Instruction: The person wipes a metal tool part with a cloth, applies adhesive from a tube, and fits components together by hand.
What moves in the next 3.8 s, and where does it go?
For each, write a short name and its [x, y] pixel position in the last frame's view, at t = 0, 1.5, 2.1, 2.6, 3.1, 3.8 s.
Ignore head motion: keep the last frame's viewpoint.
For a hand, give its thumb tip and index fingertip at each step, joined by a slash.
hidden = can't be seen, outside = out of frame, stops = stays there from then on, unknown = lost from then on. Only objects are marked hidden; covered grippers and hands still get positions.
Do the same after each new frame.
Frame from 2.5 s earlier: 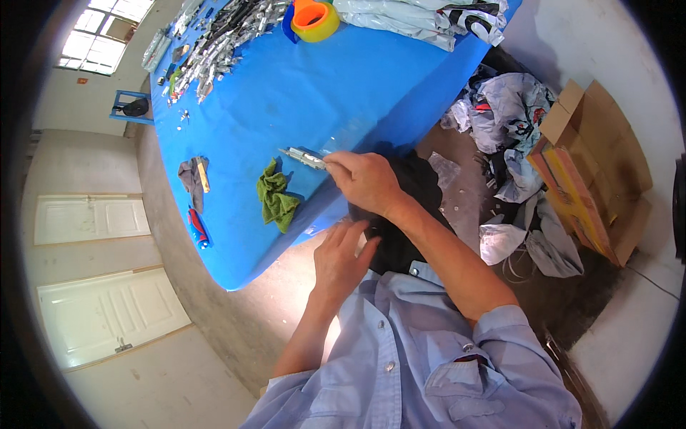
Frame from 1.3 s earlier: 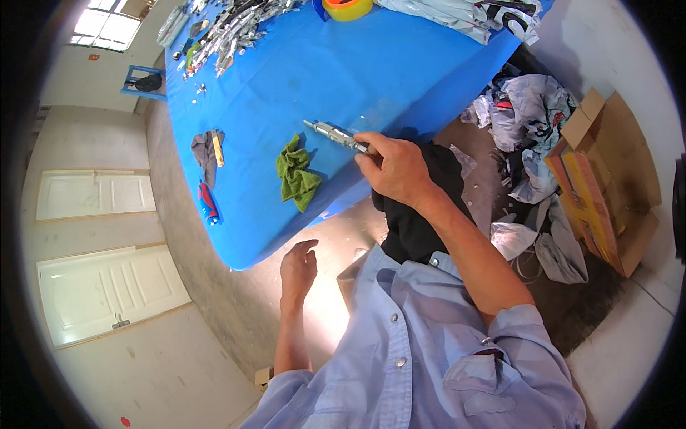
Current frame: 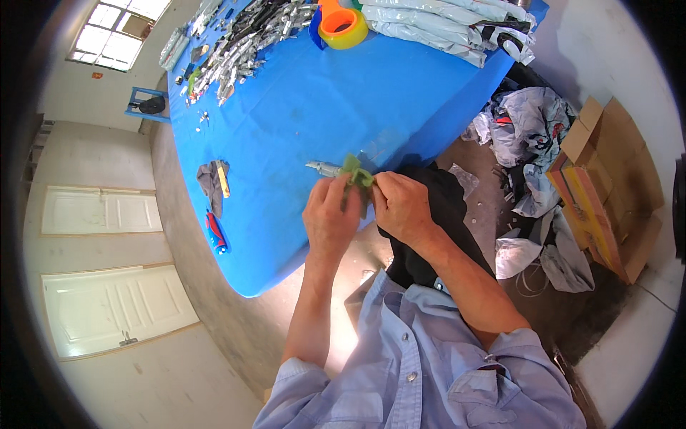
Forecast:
silver metal tube-shaped part with white tip: [336, 172] [347, 173] [345, 194] [364, 233] [383, 256] [384, 256]
green cloth: [357, 180] [334, 179] [300, 198] stops
left hand: [349, 187]/[345, 175] [328, 174]/[322, 172] [294, 196]/[282, 192] [355, 242]/[348, 225] [384, 268]/[376, 256] [383, 260]/[375, 254]
right hand: [373, 187]/[378, 190] [372, 177]/[380, 185] [389, 191]/[386, 201] [398, 215]/[399, 226] [405, 247]/[394, 237] [405, 246]/[400, 238]

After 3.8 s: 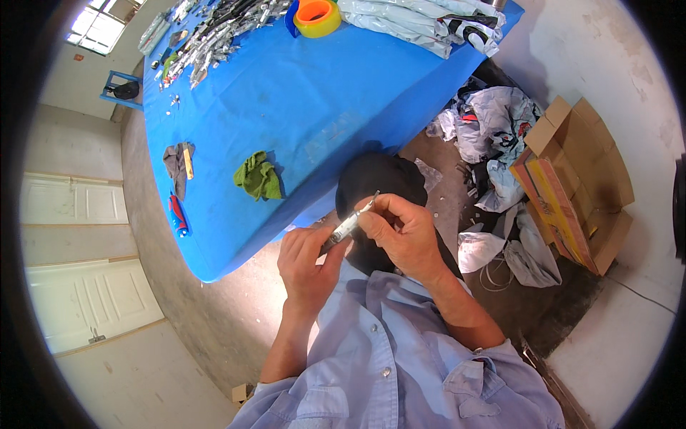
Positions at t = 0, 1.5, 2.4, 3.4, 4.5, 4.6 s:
silver metal tube-shaped part with white tip: [341, 233] [357, 246] [351, 250] [347, 242] stops
left hand: [341, 239]/[332, 231] [358, 262]/[356, 251] [338, 255]/[366, 261] [338, 248]/[338, 240] [331, 244]/[332, 242] [331, 244]/[333, 241]
right hand: [362, 221]/[357, 214] [374, 222]/[367, 223] [362, 238]/[346, 230] [356, 247]/[349, 240] stops

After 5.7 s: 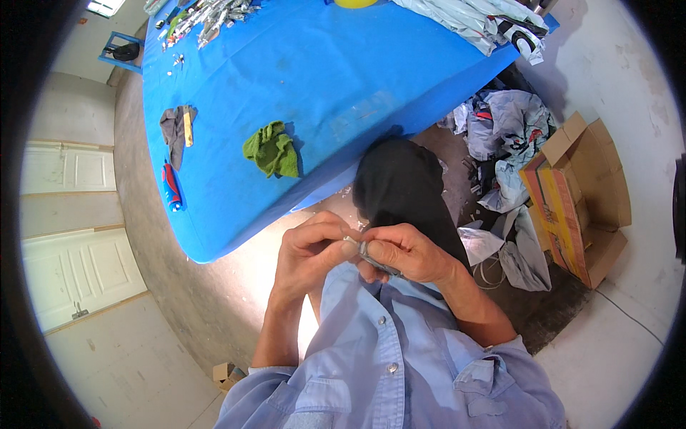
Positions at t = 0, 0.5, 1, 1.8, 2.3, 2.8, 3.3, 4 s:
silver metal tube-shaped part with white tip: [368, 253] [355, 241] [354, 243] [363, 255] [352, 243] [347, 243] [365, 187] [372, 177]
left hand: [351, 248]/[355, 238] [340, 236]/[339, 232] [339, 234]/[341, 232] [340, 239]/[352, 235] [334, 234]/[333, 235] [330, 234]/[329, 238] [273, 177]/[268, 175] [190, 140]/[186, 147]
right hand: [369, 249]/[357, 263] [360, 247]/[356, 263] [361, 246]/[352, 261] [373, 244]/[351, 268] [358, 248]/[348, 260] [354, 254]/[343, 254] [365, 200]/[362, 190] [370, 174]/[360, 174]

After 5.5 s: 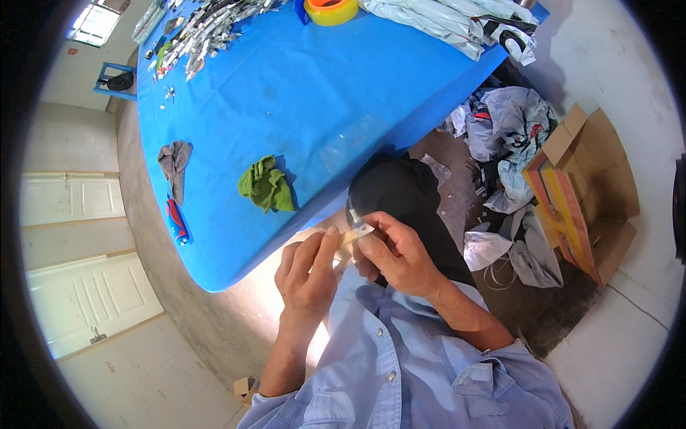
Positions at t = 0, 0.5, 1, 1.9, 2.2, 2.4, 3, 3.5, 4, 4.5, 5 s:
silver metal tube-shaped part with white tip: [359, 225] [359, 223] [358, 225] [369, 233] [371, 233] [369, 234] [365, 234] [367, 248] [370, 248] [370, 246] [374, 251]
flat blade wrapped in yellow tape: [349, 236] [351, 236] [349, 239] [339, 252] [339, 250] [341, 250] [359, 254] [356, 255] [354, 250] [340, 244] [358, 255]
left hand: [331, 255]/[334, 228] [327, 245]/[333, 224] [337, 248]/[332, 225] [348, 259]/[333, 247] [350, 256]/[334, 244] [349, 256]/[336, 246] [347, 255]/[346, 269] [344, 256]/[344, 270] [341, 253]/[343, 265] [327, 244]/[332, 257] [343, 253]/[343, 272]
right hand: [361, 241]/[352, 233] [362, 247]/[353, 233] [363, 243]/[352, 234] [368, 251]/[356, 234] [369, 250]/[358, 235] [367, 250]/[355, 234] [368, 258]/[355, 237] [364, 264]/[353, 245] [354, 265]/[352, 243] [354, 261]/[354, 245] [359, 266]/[355, 246]

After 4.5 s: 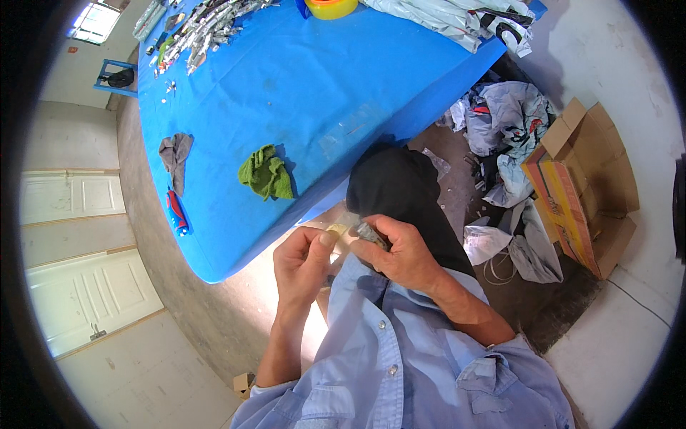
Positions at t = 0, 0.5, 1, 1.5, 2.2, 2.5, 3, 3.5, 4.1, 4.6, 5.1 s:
flat blade wrapped in yellow tape: [339, 228] [356, 239] [356, 238] [341, 229] [354, 242] [353, 237] [337, 224] [233, 192] [237, 201] [221, 199] [221, 201]
left hand: [325, 231]/[331, 244] [342, 240]/[342, 260] [342, 239]/[340, 259] [329, 234]/[333, 243] [339, 243]/[339, 258] [336, 241]/[339, 257] [329, 229]/[336, 243] [231, 203]/[232, 203] [240, 204]/[231, 197] [225, 206]/[214, 202] [348, 241]/[349, 229]
right hand: [353, 248]/[353, 234] [358, 253]/[354, 234] [355, 251]/[353, 235] [358, 243]/[360, 238] [364, 249]/[358, 230] [358, 249]/[357, 230] [360, 253]/[357, 229] [373, 240]/[360, 224] [369, 240]/[368, 213] [370, 235]/[372, 215] [366, 250]/[366, 228]

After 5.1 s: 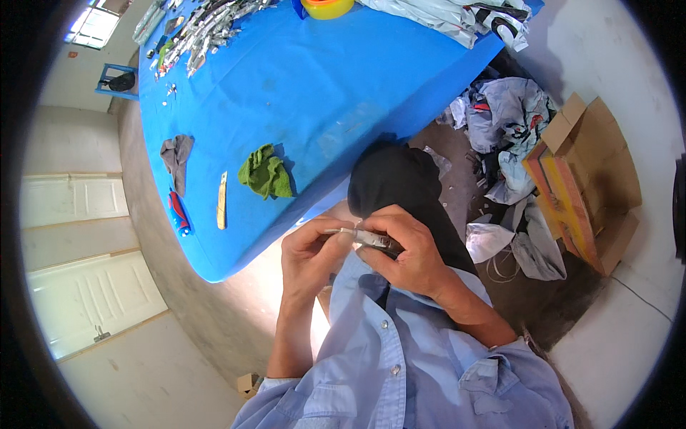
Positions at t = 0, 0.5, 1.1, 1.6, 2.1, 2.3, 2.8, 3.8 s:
silver metal tube-shaped part with white tip: [373, 239] [381, 252] [382, 260] [394, 262] [377, 231] [369, 232] [363, 244] [440, 193]
left hand: [346, 238]/[348, 226] [359, 262]/[355, 250] [360, 271]/[360, 268] [366, 271]/[366, 266] [383, 263]/[368, 227] [364, 260]/[356, 239] [340, 248]/[359, 247] [278, 169]/[273, 161]
right hand: [365, 247]/[365, 224] [378, 261]/[371, 243] [390, 268]/[385, 254] [400, 270]/[390, 248] [370, 241]/[366, 227] [365, 238]/[364, 228] [376, 222]/[369, 219] [483, 192]/[477, 185]

